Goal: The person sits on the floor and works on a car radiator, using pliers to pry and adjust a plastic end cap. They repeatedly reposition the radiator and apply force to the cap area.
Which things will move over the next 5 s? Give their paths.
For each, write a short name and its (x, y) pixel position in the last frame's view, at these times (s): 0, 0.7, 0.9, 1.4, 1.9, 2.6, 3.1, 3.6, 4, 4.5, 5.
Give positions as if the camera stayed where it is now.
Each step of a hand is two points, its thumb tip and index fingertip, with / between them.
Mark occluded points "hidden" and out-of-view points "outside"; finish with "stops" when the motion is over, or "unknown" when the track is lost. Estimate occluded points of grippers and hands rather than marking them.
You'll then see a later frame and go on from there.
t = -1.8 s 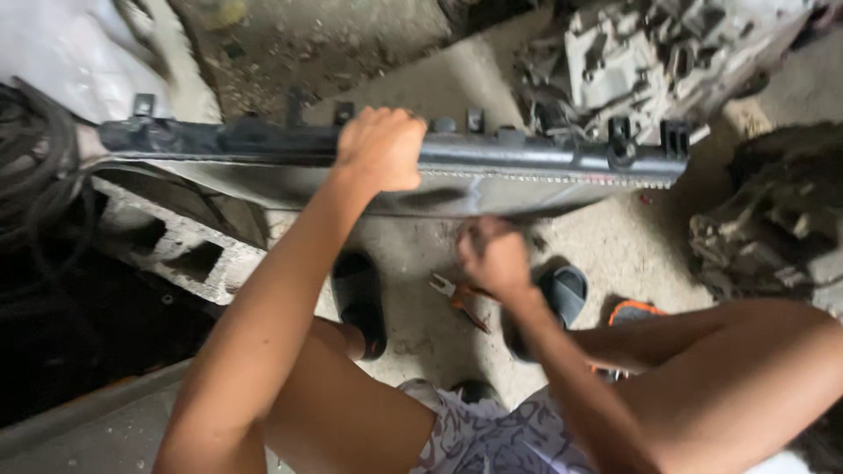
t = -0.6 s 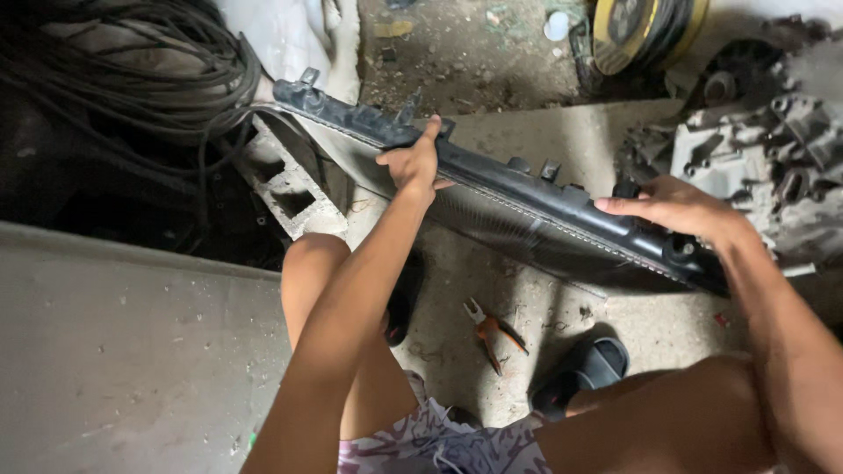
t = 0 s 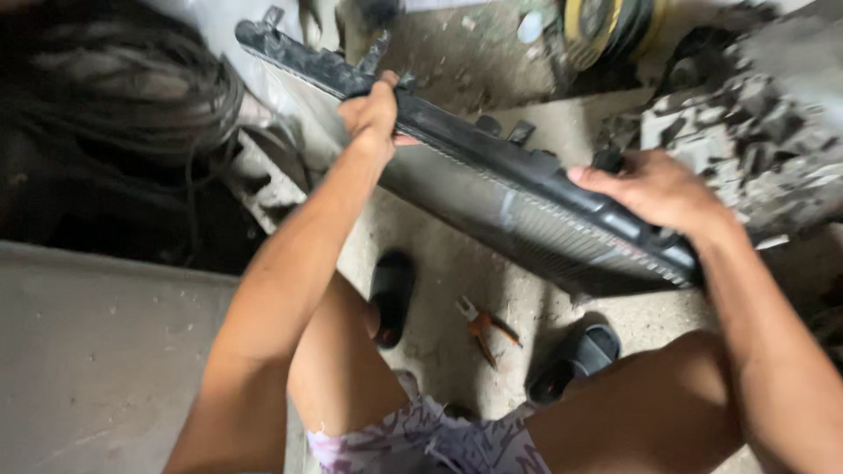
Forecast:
car radiator with black plastic tanks: (474, 184) (401, 167) (389, 157) (480, 54) (630, 54) (550, 160) (445, 152) (424, 141) (436, 156) (445, 172) (451, 176)
left hand: (398, 77)/(381, 101) outside outside outside outside (496, 143)/(529, 90) (464, 167)/(483, 145) (446, 186)/(461, 168) (429, 180)/(465, 167) (489, 224)/(522, 195) (594, 262)/(554, 250)
right hand: (584, 188)/(620, 201) (402, 298)/(404, 273) (337, 292)/(360, 250) (179, 203)/(263, 165) outside outside (666, 253)/(646, 256) (580, 264)/(577, 262) (559, 274)/(577, 259) (551, 281)/(575, 265) (548, 286)/(574, 266)

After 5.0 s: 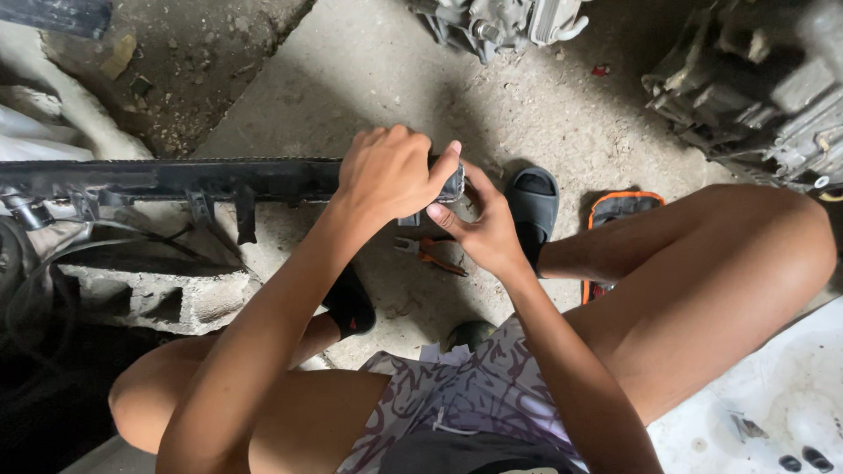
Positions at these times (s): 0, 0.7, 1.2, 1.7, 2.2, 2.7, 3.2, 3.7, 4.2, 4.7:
car radiator with black plastic tanks: (224, 182) (230, 184) (240, 188) (196, 190) (182, 195) (204, 190) (225, 195) (261, 212) (300, 197) (301, 196)
left hand: (456, 150)/(416, 163) (460, 171)/(413, 170) (455, 160)/(413, 179) (427, 116)/(406, 161) (345, 135)/(326, 159) (378, 235)/(346, 162) (347, 217)/(339, 179) (342, 225)/(345, 166) (325, 213)/(321, 173) (321, 214)/(309, 185)
right hand: (432, 209)/(446, 164) (445, 203)/(444, 178) (451, 228)/(449, 171) (456, 177)/(458, 172) (469, 170)/(469, 167) (483, 161)/(471, 166) (465, 189)/(462, 183) outside (631, 278)/(642, 283) (600, 305)/(634, 313)

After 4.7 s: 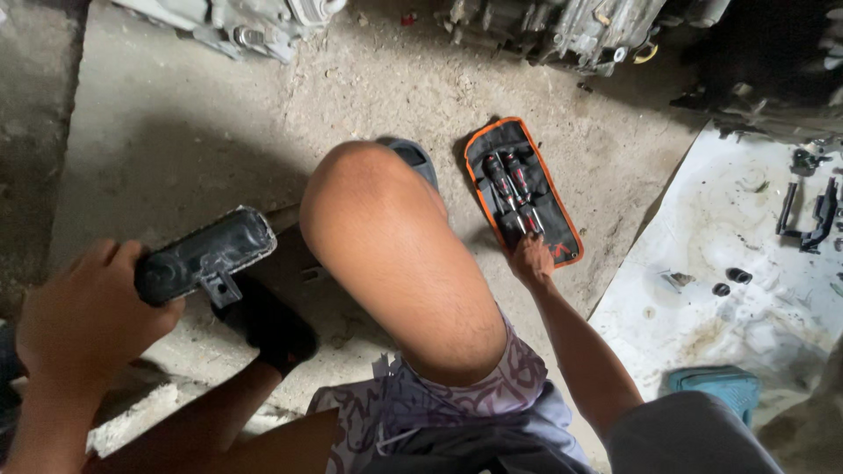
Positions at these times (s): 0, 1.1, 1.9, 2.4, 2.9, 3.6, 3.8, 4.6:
car radiator with black plastic tanks: (125, 287) (40, 329) (48, 331) (56, 331) (57, 336) (48, 330) (40, 328) (24, 339)
red and black flathead screwdriver: (529, 224) (605, 158) (479, 200) (488, 202) (477, 205) (423, 173) (393, 224) (393, 188)
left hand: (162, 292)/(128, 272) (175, 284)/(159, 237) (190, 312)/(165, 275) (190, 319)/(167, 279) (200, 323)/(172, 281) (169, 290)/(162, 261) (166, 288)/(159, 251) (171, 288)/(160, 245)
right hand: (494, 232)/(526, 223) (608, 212)/(601, 196) (555, 184)/(497, 199) (563, 176)/(531, 199) (515, 208)/(491, 189) (420, 218)/(422, 213) (359, 261)/(356, 252) (337, 261)/(336, 254)

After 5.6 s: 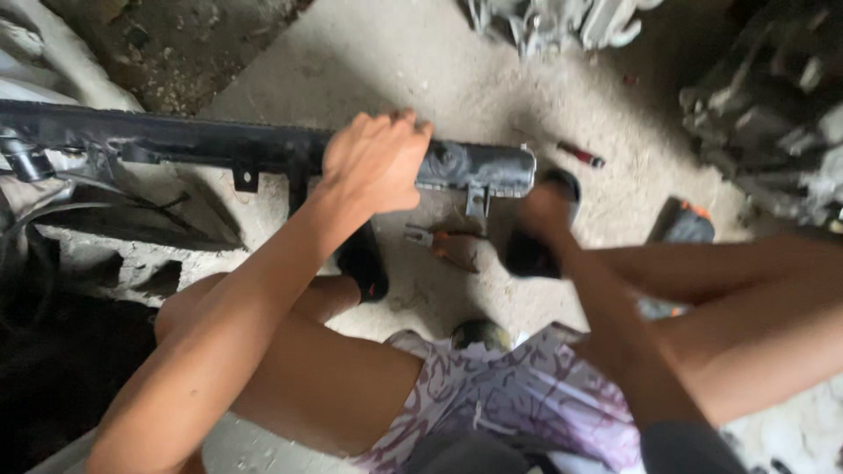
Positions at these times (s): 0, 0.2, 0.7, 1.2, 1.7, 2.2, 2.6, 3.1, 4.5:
car radiator with black plastic tanks: (263, 149) (262, 149) (261, 147) (260, 147) (285, 155) (274, 154) (271, 152) (240, 152) (292, 159)
orange-handled pliers: (441, 245) (441, 241) (466, 258) (595, 235) (581, 200) (567, 202) (559, 207) (566, 214) (568, 230)
left hand: (399, 177)/(416, 137) (393, 180)/(416, 132) (398, 175)/(417, 136) (397, 180)/(417, 131) (396, 186)/(402, 156) (400, 197)/(423, 145) (492, 141)/(460, 151) (537, 134)/(499, 160) (537, 144)/(501, 152)
right hand: (512, 182)/(523, 174) (435, 256)/(454, 212) (442, 274)/(455, 274) (571, 256)/(568, 236) (539, 244)/(550, 228) (525, 249)/(539, 232) (523, 254)/(536, 233) (532, 258)/(545, 240) (530, 271)/(540, 270)

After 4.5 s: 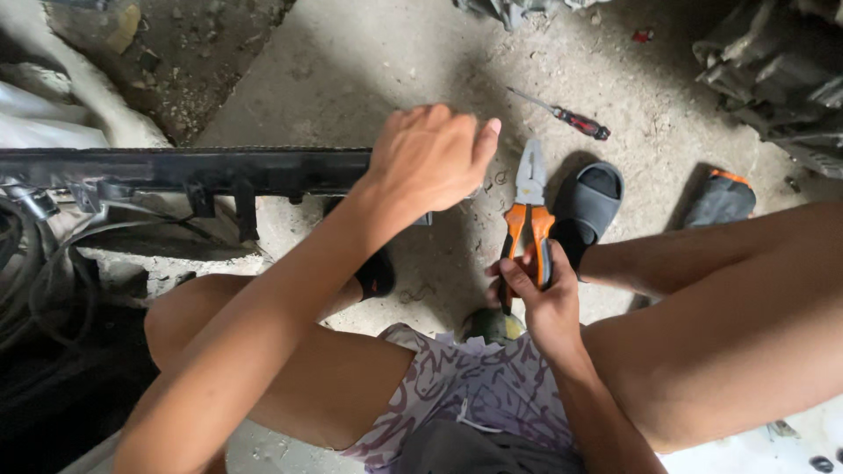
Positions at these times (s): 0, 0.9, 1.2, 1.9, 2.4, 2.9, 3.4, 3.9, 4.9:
orange-handled pliers: (528, 219) (535, 222) (537, 219) (543, 231) (562, 214) (542, 209) (538, 216) (491, 230) (505, 214)
left hand: (492, 126)/(463, 137) (476, 179)/(441, 158) (478, 184)/(447, 153) (451, 201)/(450, 142) (451, 200)/(445, 137) (436, 199)/(444, 155) (437, 200)/(444, 159) stops
right hand: (508, 261)/(522, 258) (511, 284)/(513, 253) (517, 259)/(516, 250) (508, 275)/(508, 247) (524, 258)/(524, 237) (518, 253)/(515, 233) (528, 261)/(518, 236) (538, 241)/(499, 268) (535, 225)/(494, 236)

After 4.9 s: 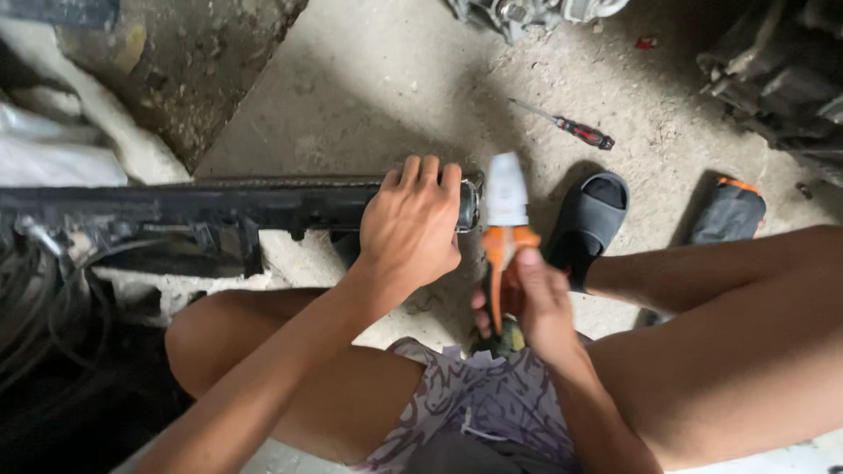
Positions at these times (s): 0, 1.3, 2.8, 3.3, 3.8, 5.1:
orange-handled pliers: (507, 238) (556, 244) (491, 239) (566, 216) (517, 231) (566, 192)
right hand: (536, 251)/(496, 260) (542, 268)/(495, 274) (526, 250)/(498, 275) (558, 240)/(512, 255) (544, 248)/(500, 258) (636, 225)/(566, 193)

